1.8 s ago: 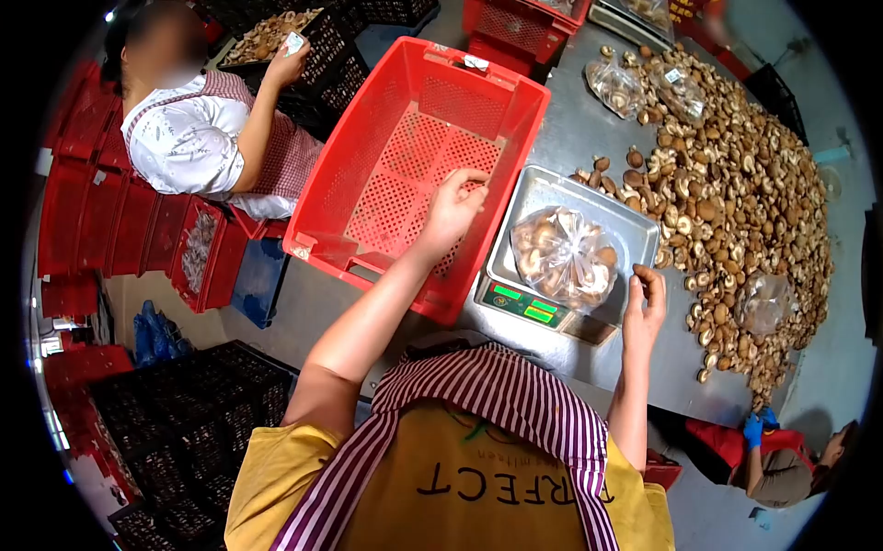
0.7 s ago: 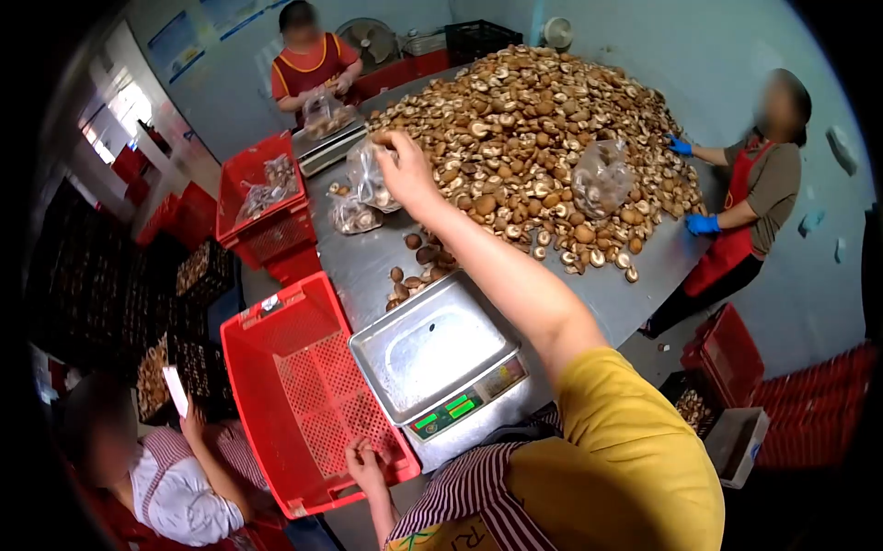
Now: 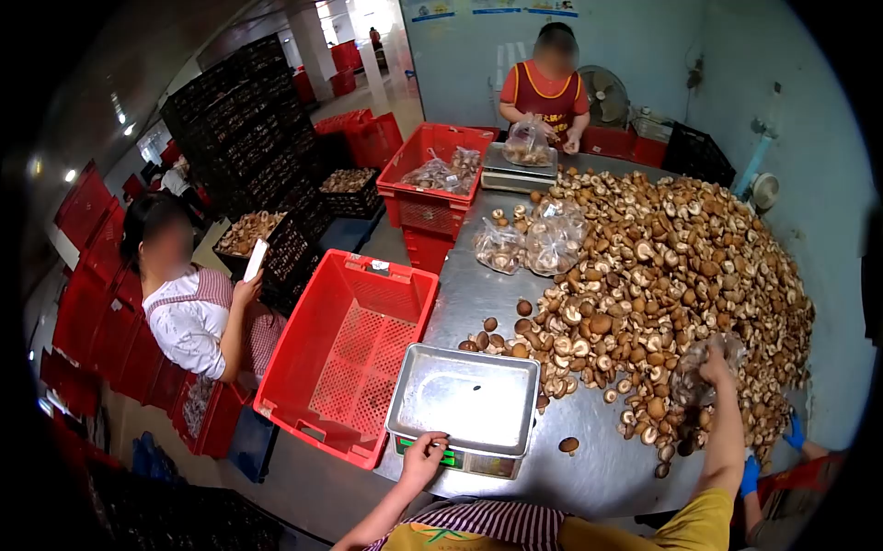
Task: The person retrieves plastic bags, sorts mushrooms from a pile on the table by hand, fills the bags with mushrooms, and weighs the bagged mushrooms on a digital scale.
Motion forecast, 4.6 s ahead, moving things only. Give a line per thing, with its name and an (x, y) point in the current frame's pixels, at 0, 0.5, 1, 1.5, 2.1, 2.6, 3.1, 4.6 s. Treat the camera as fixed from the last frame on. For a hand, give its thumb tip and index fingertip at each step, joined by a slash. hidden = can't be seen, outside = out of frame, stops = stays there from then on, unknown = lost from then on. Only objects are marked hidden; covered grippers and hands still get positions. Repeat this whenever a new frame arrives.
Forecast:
clear bag of mushrooms: (708, 366) (707, 366) (718, 363) (518, 385) (468, 389) stops
left hand: (439, 447)/(442, 436) (502, 449)/(505, 439) (517, 454)/(520, 446) (478, 417)/(449, 391) (409, 468)/(403, 457) (456, 545)/(448, 540) outside outside
right hand: (709, 370)/(709, 343) (714, 387)/(721, 364) (719, 339)/(718, 339) (598, 358)/(593, 357) (569, 383)/(562, 374) (480, 517)/(475, 517) (480, 496)/(481, 498) (478, 465)/(481, 456)

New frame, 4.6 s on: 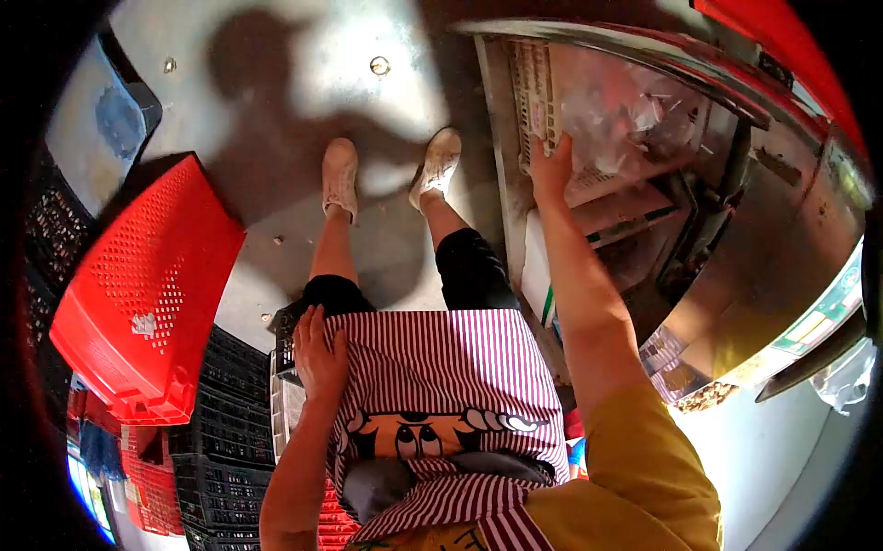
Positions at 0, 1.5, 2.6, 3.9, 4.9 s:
bundle of empty plastic bags: hidden hidden (655, 466) (714, 401) (702, 420)
left hand: (337, 332)/(318, 308) (325, 329)/(315, 312) outside/(743, 527) (721, 446)/(750, 426) (723, 437)/(731, 430)
right hand: (542, 136)/(559, 130) (607, 179)/(615, 181) outside/(717, 547) (716, 470)/(709, 469) (714, 483)/(709, 487)

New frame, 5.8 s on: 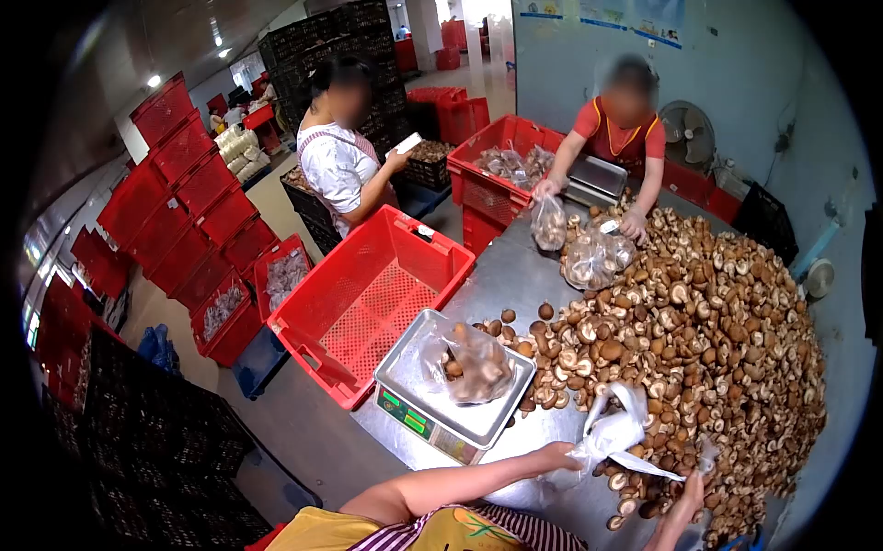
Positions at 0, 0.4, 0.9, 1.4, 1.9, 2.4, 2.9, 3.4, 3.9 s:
bundle of empty plastic bags: (607, 435) (601, 443) (573, 416) (607, 459) (709, 475) (731, 470) stops
long thin plastic strip: (654, 468) (688, 480) (675, 478) (653, 489) (656, 479) (640, 488) (581, 446) (605, 451) hidden
left hand: (581, 471)/(587, 458) (575, 463)/(580, 450) (559, 432)/(567, 418) (607, 472)/(616, 456) (640, 494)/(662, 468) outside (492, 541)/(501, 535) (432, 490)/(441, 484) (388, 432)/(397, 424)
right hand: (698, 469)/(688, 472) (765, 497)/(759, 493) unknown

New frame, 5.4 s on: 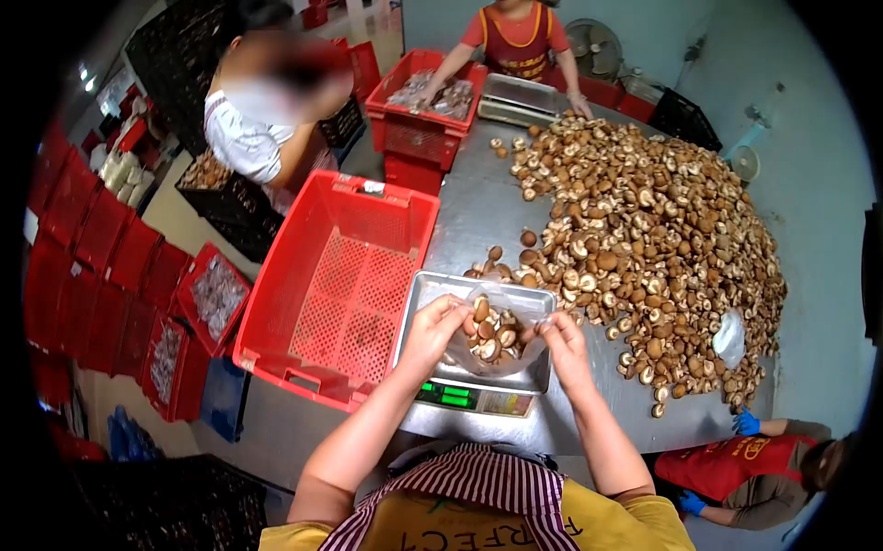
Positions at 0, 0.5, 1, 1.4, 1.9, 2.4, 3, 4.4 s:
clear bag of mushrooms: (494, 333) (486, 339) (479, 331) (499, 333) (498, 320) (543, 169) (559, 96) hidden
left hand: (465, 308)/(474, 314) (504, 352)/(510, 355) (457, 291)/(452, 294) (483, 312)/(484, 318) (471, 283)/(476, 275) (478, 339)/(480, 300) (451, 335)/(449, 244) unknown
right hand: (543, 324)/(538, 333) (503, 322)/(484, 320) (493, 365)/(495, 363) (506, 313)/(491, 316) (508, 363)/(508, 347) (544, 188)/(543, 182) (604, 353)/(601, 344) (574, 403)/(571, 394)

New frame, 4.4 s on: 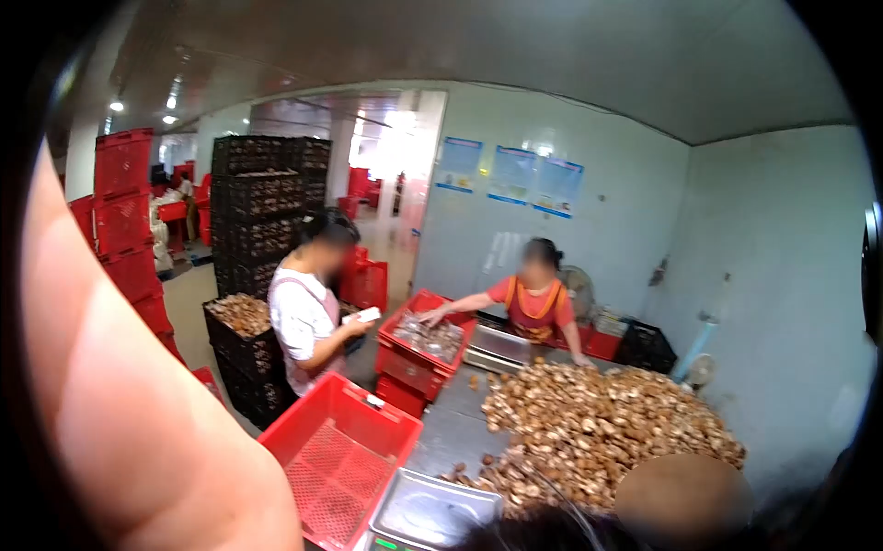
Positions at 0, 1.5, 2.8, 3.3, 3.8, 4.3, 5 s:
left hand: (193, 395)/(83, 165) (488, 499)/(497, 427) (561, 484)/(554, 464) (564, 540)/(564, 521) (553, 548)/(554, 536) (550, 523)/(548, 515) (543, 546)/(536, 542)
right hand: outside/(509, 550) outside (580, 476)/(584, 467) (580, 531)/(582, 515) (570, 495)/(573, 482) (576, 538)/(576, 521) (579, 503)/(578, 498)

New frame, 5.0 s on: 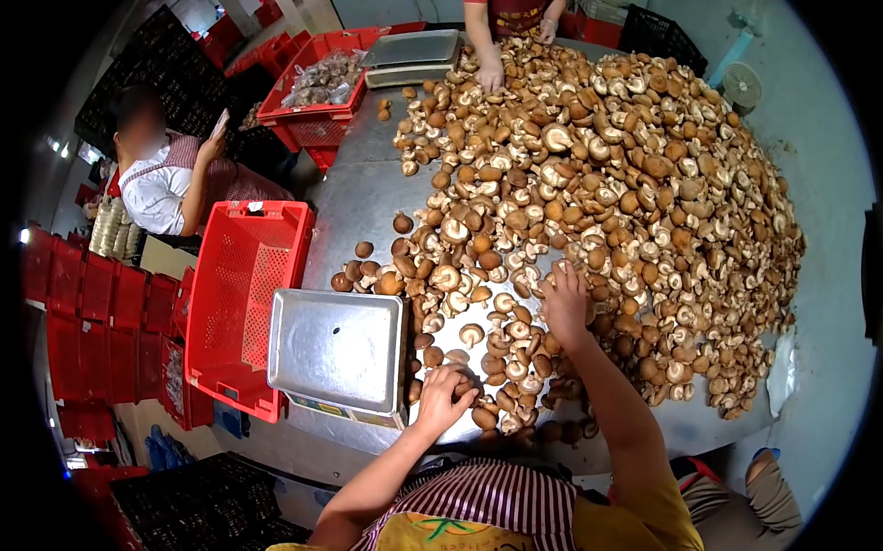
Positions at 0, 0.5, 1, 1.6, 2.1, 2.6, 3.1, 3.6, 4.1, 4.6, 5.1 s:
handful of brown mushrooms: hidden hidden (493, 417) (505, 413) (482, 403) (477, 404) (496, 414) (492, 412) (506, 382) (500, 411) (502, 406)
left hand: (474, 392)/(464, 383) (489, 366)/(508, 366) (503, 405)/(514, 393) (502, 390)/(513, 397) (481, 388)/(492, 378) (475, 381)/(481, 397) (500, 398)/(510, 391) (493, 394)/(504, 389) (501, 355)/(523, 365) (506, 396)/(518, 389) (507, 388)/(520, 380)
right hand: (549, 297)/(547, 287) (542, 355)/(542, 348) (552, 315)/(550, 306) (510, 410)/(521, 387) (502, 365)/(508, 336) (593, 267)/(604, 250) (516, 365)/(523, 333) (604, 218)/(606, 204) (557, 264)/(557, 247) (530, 319)/(524, 304) (584, 217)/(582, 205)

